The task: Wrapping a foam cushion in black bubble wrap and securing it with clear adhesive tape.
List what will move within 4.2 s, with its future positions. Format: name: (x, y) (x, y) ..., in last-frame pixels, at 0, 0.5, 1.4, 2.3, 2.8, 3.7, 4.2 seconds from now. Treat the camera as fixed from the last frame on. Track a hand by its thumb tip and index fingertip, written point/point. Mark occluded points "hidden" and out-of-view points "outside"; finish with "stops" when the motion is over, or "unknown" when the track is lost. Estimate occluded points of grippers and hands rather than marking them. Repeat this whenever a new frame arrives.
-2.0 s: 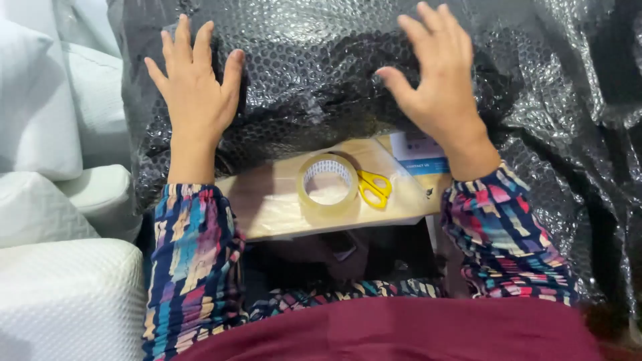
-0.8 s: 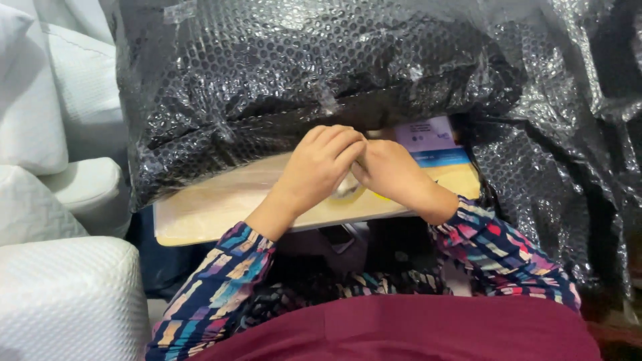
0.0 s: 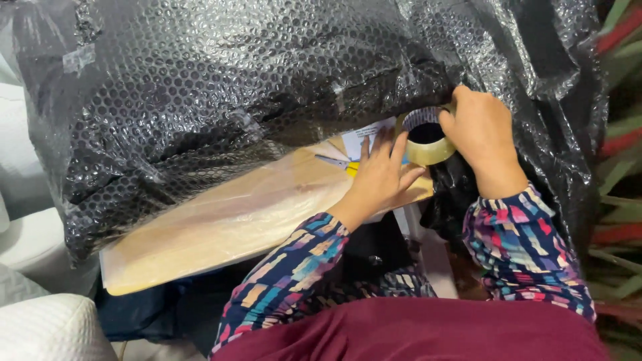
cushion wrapped in black bubble wrap: (246, 90) (246, 90) (230, 70) (231, 84) (230, 84) (212, 106) (179, 138)
left hand: (422, 171)/(403, 130) (285, 92)/(268, 59) (157, 50)/(135, 21) outside outside outside outside
right hand: (445, 116)/(456, 107) (317, 134)/(320, 90) (213, 124)/(199, 73) (255, 8)/outside outside outside unknown

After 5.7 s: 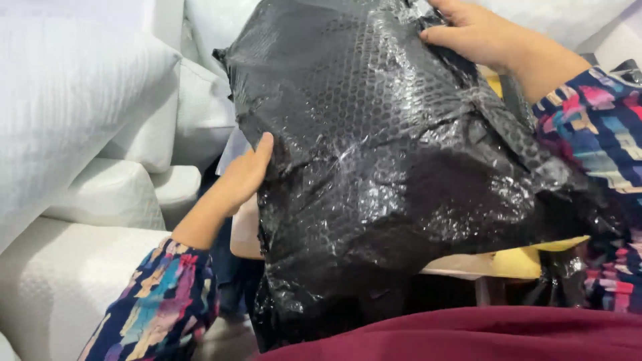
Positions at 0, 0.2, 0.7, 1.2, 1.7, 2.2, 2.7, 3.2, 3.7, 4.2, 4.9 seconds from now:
cushion wrapped in black bubble wrap: (386, 155) (376, 167) (363, 158) (322, 103) (341, 107) (371, 109) (387, 115) (387, 137) (381, 136) (374, 141) (372, 143)
left hand: (272, 135)/(266, 153) (252, 119)/(244, 143) (261, 99)/(258, 105) (337, 163)/(323, 148) (367, 219)/(333, 185) (253, 111)/(210, 104) (267, 109)/(234, 103) (326, 217)/(314, 196) (312, 191)/(308, 190) (313, 196)/(311, 197) (317, 200)/(310, 197)
right hand: (424, 41)/(410, 7) (397, 83)/(390, 42) (383, 50)/(418, 29) (334, 25)/outside (356, 69)/(349, 33) (488, 57)/(505, 44) (512, 74)/(533, 56) (367, 201)/(368, 188) (329, 187)/(338, 189) (326, 191)/(325, 183) (332, 192)/(331, 193)

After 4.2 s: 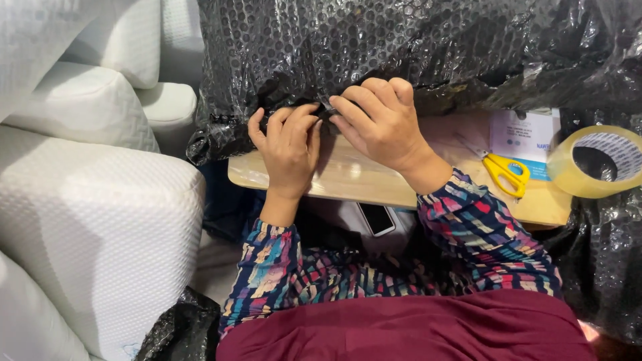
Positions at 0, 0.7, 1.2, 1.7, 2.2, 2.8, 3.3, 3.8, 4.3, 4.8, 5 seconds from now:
cushion wrapped in black bubble wrap: (401, 45) (399, 48) (393, 52) (388, 57) (381, 59) (381, 59) (394, 62) (397, 61) (405, 59) (415, 59) (414, 62)
short strip of clear tape: hidden hidden (243, 105) (240, 96) (242, 116) (296, 165) (347, 81) (342, 97) (411, 108) (417, 142) (450, 99)
short strip of clear tape: hidden hidden hidden hidden hidden hidden (330, 107) (330, 109) (384, 132) (381, 94) (380, 79)
left hand: (318, 117)/(315, 118) (323, 123)/(315, 117) (241, 138)/(202, 118) (224, 133)/(220, 132) (224, 135)/(217, 128) (221, 142)/(222, 146) (322, 138)/(310, 121) (318, 125)/(316, 114) (322, 138)/(316, 130) (322, 130)/(317, 129) (316, 123)/(313, 121)
right hand: (334, 110)/(334, 100) (341, 111)/(340, 113) (335, 117)/(338, 115) (249, 104)/(242, 104) (237, 111)/(245, 121) (305, 175)/(298, 166) (334, 121)/(347, 93) (345, 115)/(342, 108) (412, 131)/(421, 121) (414, 170)/(428, 146) (420, 141)/(457, 121)

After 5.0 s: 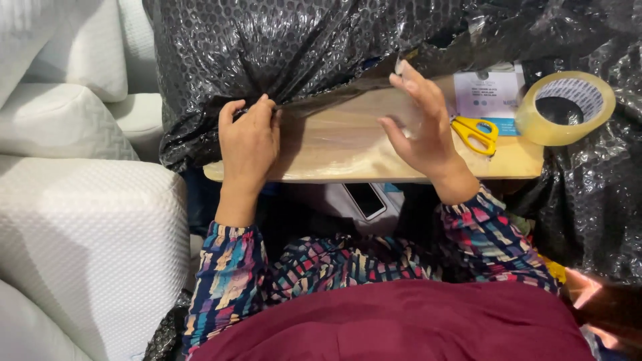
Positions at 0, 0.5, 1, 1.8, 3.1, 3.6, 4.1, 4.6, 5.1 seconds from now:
cushion wrapped in black bubble wrap: (361, 35) (372, 10) (362, 3) outside (356, 2) (348, 5) (348, 3) (346, 10) (335, 21)
short strip of clear tape: (400, 66) (322, 12) (361, 52) outside outside outside outside (340, 6) (333, 0)
short strip of clear tape: (322, 54) (314, 18) (343, 47) (340, 17) outside (332, 15) outside (324, 22) (322, 23)
left hand: (277, 110)/(273, 108) (277, 114)/(276, 108) (340, 98)/(327, 75) (318, 57)/(302, 67) (312, 38)/(291, 20) (310, 35)/(289, 25) (311, 45)/(294, 37) (307, 39)/(294, 40) (308, 39)/(296, 42)
right hand: (378, 112)/(403, 84) (343, 65)/(333, 22) (358, 82)/(370, 49) (362, 60)/outside (346, 24)/outside (347, 19)/outside (339, 18)/outside (340, 26)/(344, 12) (339, 30)/(337, 11)

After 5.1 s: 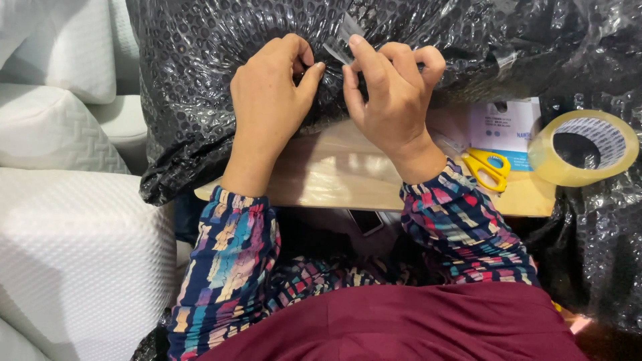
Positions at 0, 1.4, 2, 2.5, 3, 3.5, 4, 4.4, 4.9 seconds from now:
cushion wrapped in black bubble wrap: (351, 50) (346, 61) (345, 61) (344, 62) (346, 60) (346, 58) (353, 57) (361, 43) (378, 33)
short strip of clear tape: (350, 26) (353, 31) (366, 25) (359, 36) (346, 36) (346, 25) (351, 21) (334, 45) (326, 21)
short strip of clear tape: (337, 53) (342, 55) (343, 59) (340, 57) (340, 64) (338, 61) (341, 66) hidden hidden
left hand: (319, 66)/(306, 68) (319, 67)/(305, 70) (316, 63)/(313, 69) (318, 62)/(323, 64) (320, 63)/(322, 65) (321, 63)/(321, 64) (319, 66)/(321, 66) (320, 68)/(293, 54) (254, 159)/(222, 112)
right hand: (355, 60)/(356, 44) (351, 63)/(358, 45) (355, 64)/(372, 43) (350, 66)/(363, 52) (348, 77)/(352, 51) (349, 64)/(355, 37) (343, 75)/(359, 34) (333, 84)/(343, 59) (306, 93)/(334, 39)

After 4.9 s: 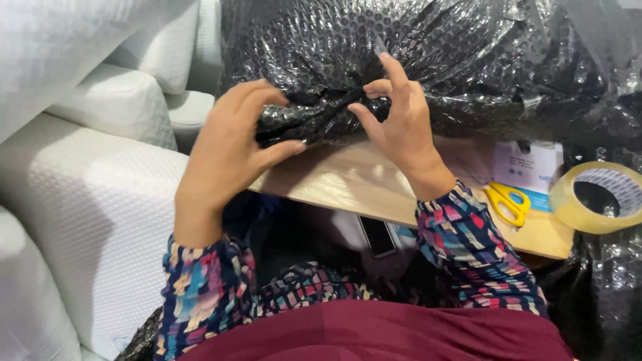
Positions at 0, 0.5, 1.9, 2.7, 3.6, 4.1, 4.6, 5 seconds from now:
cushion wrapped in black bubble wrap: (421, 60) (413, 56) (386, 50) (372, 53) (338, 61) (310, 74) (315, 73) (318, 74)
short strip of clear tape: (379, 47) (357, 33) (313, 63) (313, 61) (263, 45) (213, 128) (205, 126) (213, 122)
left hand: (302, 147)/(285, 104) (225, 159)/(218, 148) (210, 136)/(223, 142) (225, 145)/(227, 157) (209, 152)/(224, 152) (213, 169)/(226, 164) (226, 166)/(230, 159) (214, 158)/(225, 162)
right hand: (350, 104)/(384, 61) (350, 94)/(361, 41) (331, 118)/(321, 69) (327, 116)/(322, 70) (287, 104)/(271, 55) (234, 153)/(210, 129) (226, 152)/(204, 126) (230, 146)/(213, 122)

